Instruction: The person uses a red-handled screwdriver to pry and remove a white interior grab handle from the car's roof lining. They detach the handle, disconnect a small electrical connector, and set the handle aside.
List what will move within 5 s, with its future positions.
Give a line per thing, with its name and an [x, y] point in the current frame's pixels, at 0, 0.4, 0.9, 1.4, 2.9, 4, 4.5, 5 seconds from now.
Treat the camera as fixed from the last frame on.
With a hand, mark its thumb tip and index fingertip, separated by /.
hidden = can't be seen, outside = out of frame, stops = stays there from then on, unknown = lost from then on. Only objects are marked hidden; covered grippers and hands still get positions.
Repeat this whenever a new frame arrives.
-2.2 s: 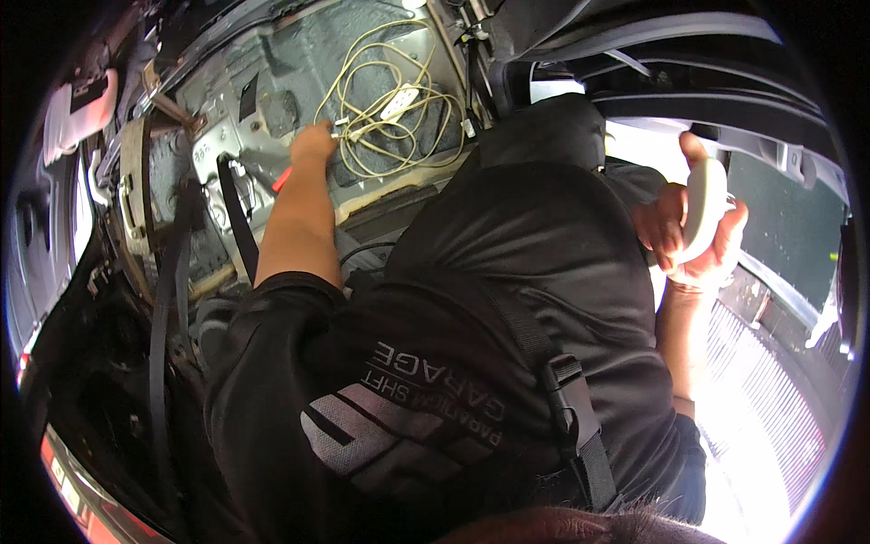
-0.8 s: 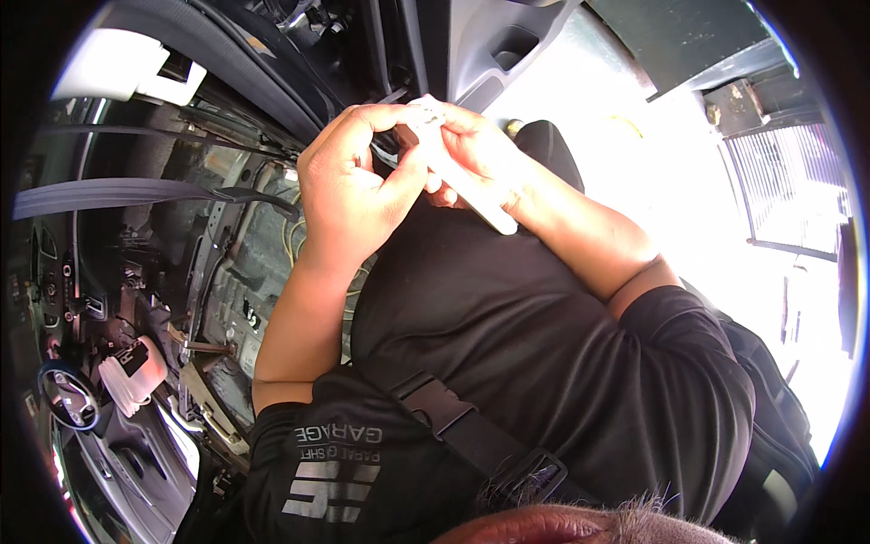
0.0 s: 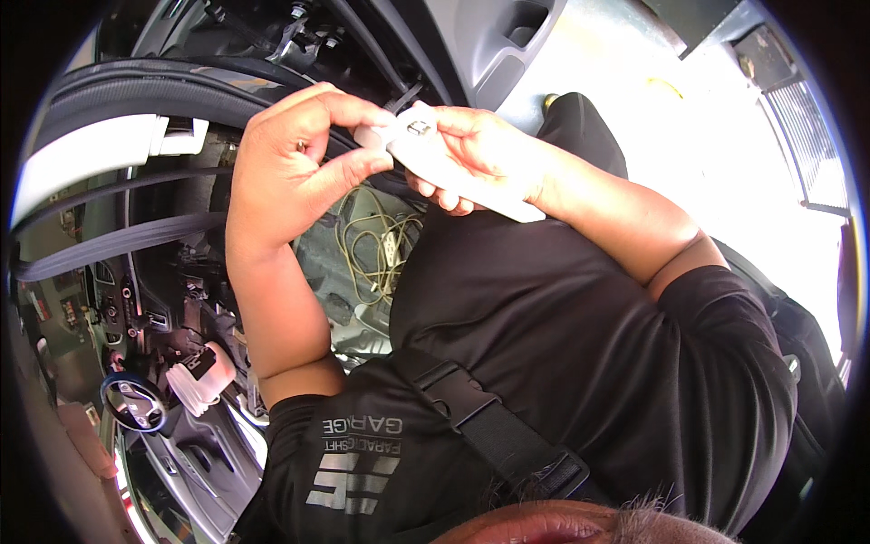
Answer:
white grab handle: [462, 180] [457, 204] [454, 222] [447, 212] [445, 252] [443, 229] [448, 73] [461, 92]
red-handled screwdriver: hidden hidden hidden hidden hidden [396, 247] [431, 224] [426, 201]
small white plastic clip: [372, 137] [370, 153] [368, 173] hidden hidden [353, 222] [472, 132] [421, 110]
left hand: [379, 159]/[384, 117] [375, 168]/[389, 139] [361, 181]/[368, 171] [370, 167]/[372, 156] [371, 254]/[391, 213] [343, 245]/[344, 225] [424, 125]/[443, 131] [376, 93]/[408, 105]
right hand: [419, 104]/[396, 161] [396, 123]/[375, 174] [381, 155]/[389, 182] [388, 128]/[373, 162] [364, 155]/[364, 206] [384, 145]/[379, 174] [475, 36]/[461, 46] [481, 60]/[492, 56]

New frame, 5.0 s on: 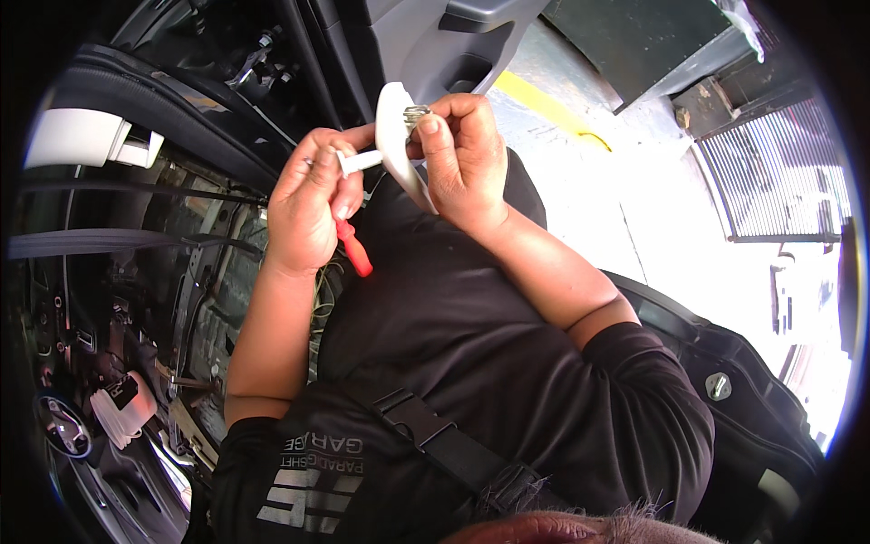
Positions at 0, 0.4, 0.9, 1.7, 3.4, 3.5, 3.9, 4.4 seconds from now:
white grab handle: [396, 147] [398, 139] [414, 137] [401, 178] [442, 185] [441, 185] [427, 212] [433, 228]
red-handled screwdriver: [352, 249] [347, 255] [358, 248] hidden hidden hidden [254, 183] [261, 203]
small white plastic clip: [357, 162] [349, 196] [378, 181] hidden [359, 165] [356, 168] hidden hidden
left hand: [320, 141]/[347, 155] [320, 150]/[351, 178] [373, 148]/[384, 146] [410, 147]/[400, 148] [385, 157]/[376, 121] [384, 161]/[384, 118] [364, 168]/[387, 145] [379, 184]/[395, 165]
right hand: [419, 118]/[429, 116] [427, 114]/[440, 110] [441, 117]/[454, 114] [445, 106]/[440, 112] [441, 120]/[402, 123] [440, 120]/[400, 123] [410, 121]/[383, 133] [410, 146]/[386, 155]

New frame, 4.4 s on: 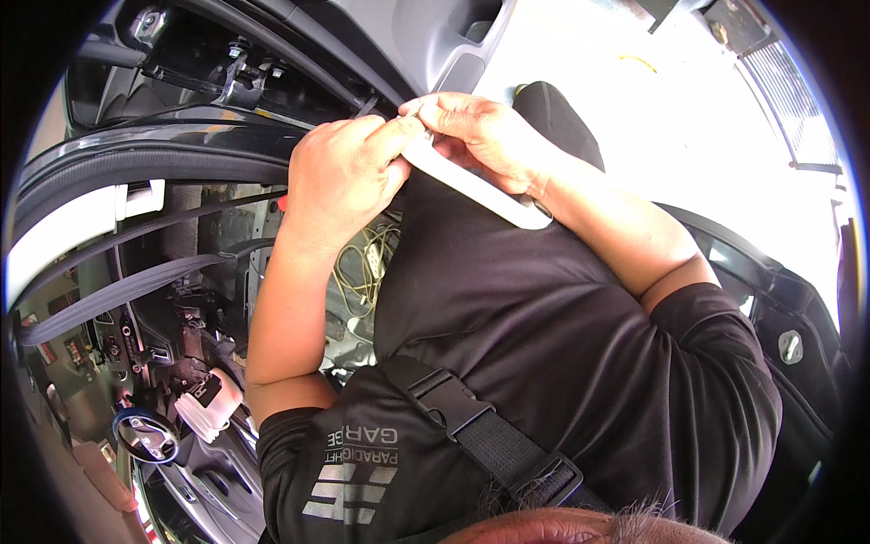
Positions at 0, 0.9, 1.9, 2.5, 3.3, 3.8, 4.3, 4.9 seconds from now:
white grab handle: [469, 186] [470, 188] [465, 174] [470, 187] [470, 198] [460, 209] [455, 214] [419, 203]
red-handled screwdriver: [283, 203] [281, 226] hidden hidden hidden hidden hidden [347, 277]
small white plastic clip: hidden hidden [363, 111] [391, 121] [416, 151] [402, 151] [395, 164] hidden
left hand: [401, 152]/[411, 129] [404, 165]/[410, 130] [381, 126]/[380, 85] [396, 133]/[395, 106] [415, 170]/[409, 140] [390, 171]/[401, 155] [382, 190]/[397, 180] [385, 178]/[361, 118]
right hand: [425, 105]/[404, 119] [425, 112]/[416, 124] [429, 105]/[429, 112] [422, 116]/[421, 122] [416, 121]/[416, 123] [406, 126]/[382, 124] [404, 141]/[382, 130] [411, 174]/[389, 128]

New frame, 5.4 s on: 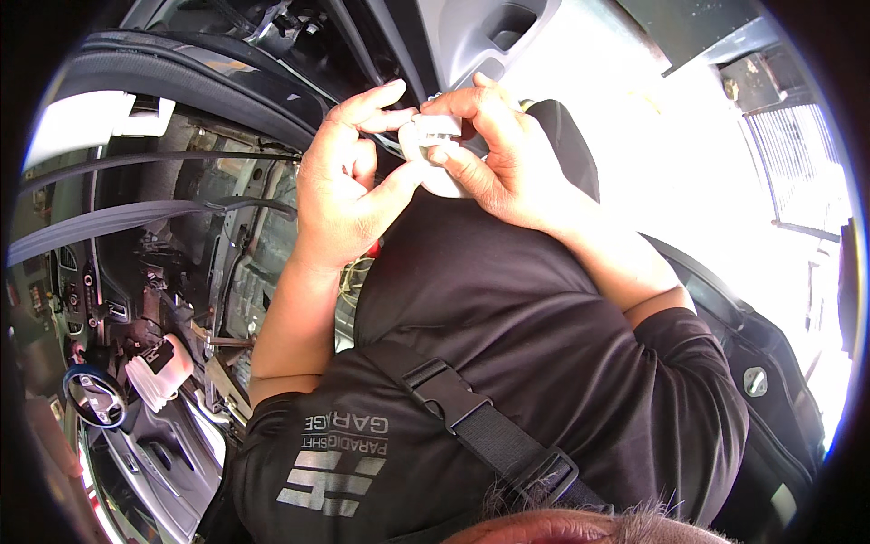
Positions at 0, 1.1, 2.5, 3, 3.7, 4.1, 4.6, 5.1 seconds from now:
white grab handle: [435, 174] [436, 128] [388, 131] [467, 173] [461, 167] [497, 140] [530, 177] [502, 182]
small white plastic clip: hidden hidden [272, 315] hidden hidden hidden [425, 218] hidden
left hand: [413, 167]/[389, 88] [458, 145]/[457, 157] [391, 209]/[408, 177] [333, 286]/[328, 282] [334, 274]/[332, 274] [332, 252]/[329, 252] [414, 211]/[428, 190] [420, 215]/[431, 200]
right hand: [436, 150]/[428, 113] [454, 92]/[448, 65] [495, 184]/[465, 141] [498, 159]/[489, 134] [503, 165]/[480, 124] [535, 156]/[523, 138] [560, 184]/[557, 174] [565, 206]/[556, 203]

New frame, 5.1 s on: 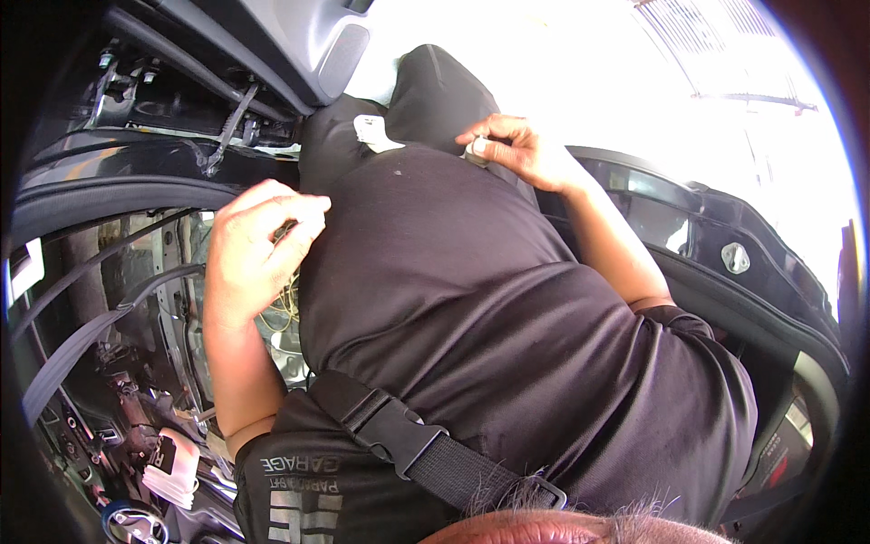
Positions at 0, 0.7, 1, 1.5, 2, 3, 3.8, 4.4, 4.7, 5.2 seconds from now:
white grab handle: [397, 144] [491, 132] [509, 140] [472, 121] outside [522, 5] [387, 76] [394, 74] [428, 71] [424, 76]
red-handled screwdriver: hidden hidden hidden hidden hidden [424, 133] hidden hidden hidden [262, 106]
small white plastic clip: hidden hidden hidden hidden [572, 122] [460, 33] [400, 31] [443, 19] [451, 19] [467, 20]
left hand: [317, 218]/[322, 196] [488, 121]/[493, 86] [503, 151]/[507, 121] [502, 232]/[530, 197] [460, 76]/[459, 36] [359, 16]/[400, 4] [360, 54]/[361, 29] [388, 58]/[395, 25] [409, 65]/[421, 42] [431, 84]/[449, 62]
right hand: [474, 145]/[463, 144] [542, 72]/[498, 87] [590, 75]/[529, 94] [596, 62]/[537, 84] outside outside [390, 15]/[375, 25] [397, 7]/[385, 15] [419, 12]/[414, 15] [413, 15]/[420, 26]

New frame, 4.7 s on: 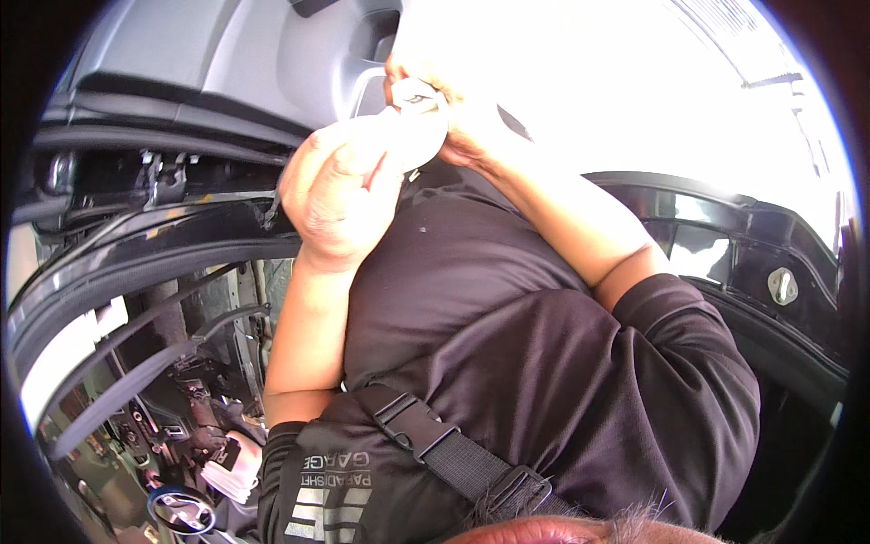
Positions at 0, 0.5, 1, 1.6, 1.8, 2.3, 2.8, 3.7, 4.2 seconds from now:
white grab handle: [421, 139] [411, 151] [392, 152] [403, 151] [409, 153] [413, 163] [412, 122] [381, 136] [409, 161]
red-handled screwdriver: hidden [275, 210] hidden hidden hidden hidden [268, 263] [316, 231] hidden
left hand: [397, 142]/[392, 128] [411, 163]/[412, 148] [382, 143]/[373, 122] [385, 113]/[364, 89] [398, 123]/[376, 97] [397, 132]/[374, 110] [390, 152]/[347, 116] [400, 136]/[367, 124] [395, 158]/[389, 147]
right hand: [398, 84]/[398, 86] [386, 95]/[395, 104] [383, 85]/[383, 91] [387, 81]/[373, 92] [388, 76]/[363, 68] [388, 87]/[360, 95] [420, 46]/[387, 71] [400, 95]/[392, 115] [391, 91]/[386, 115]

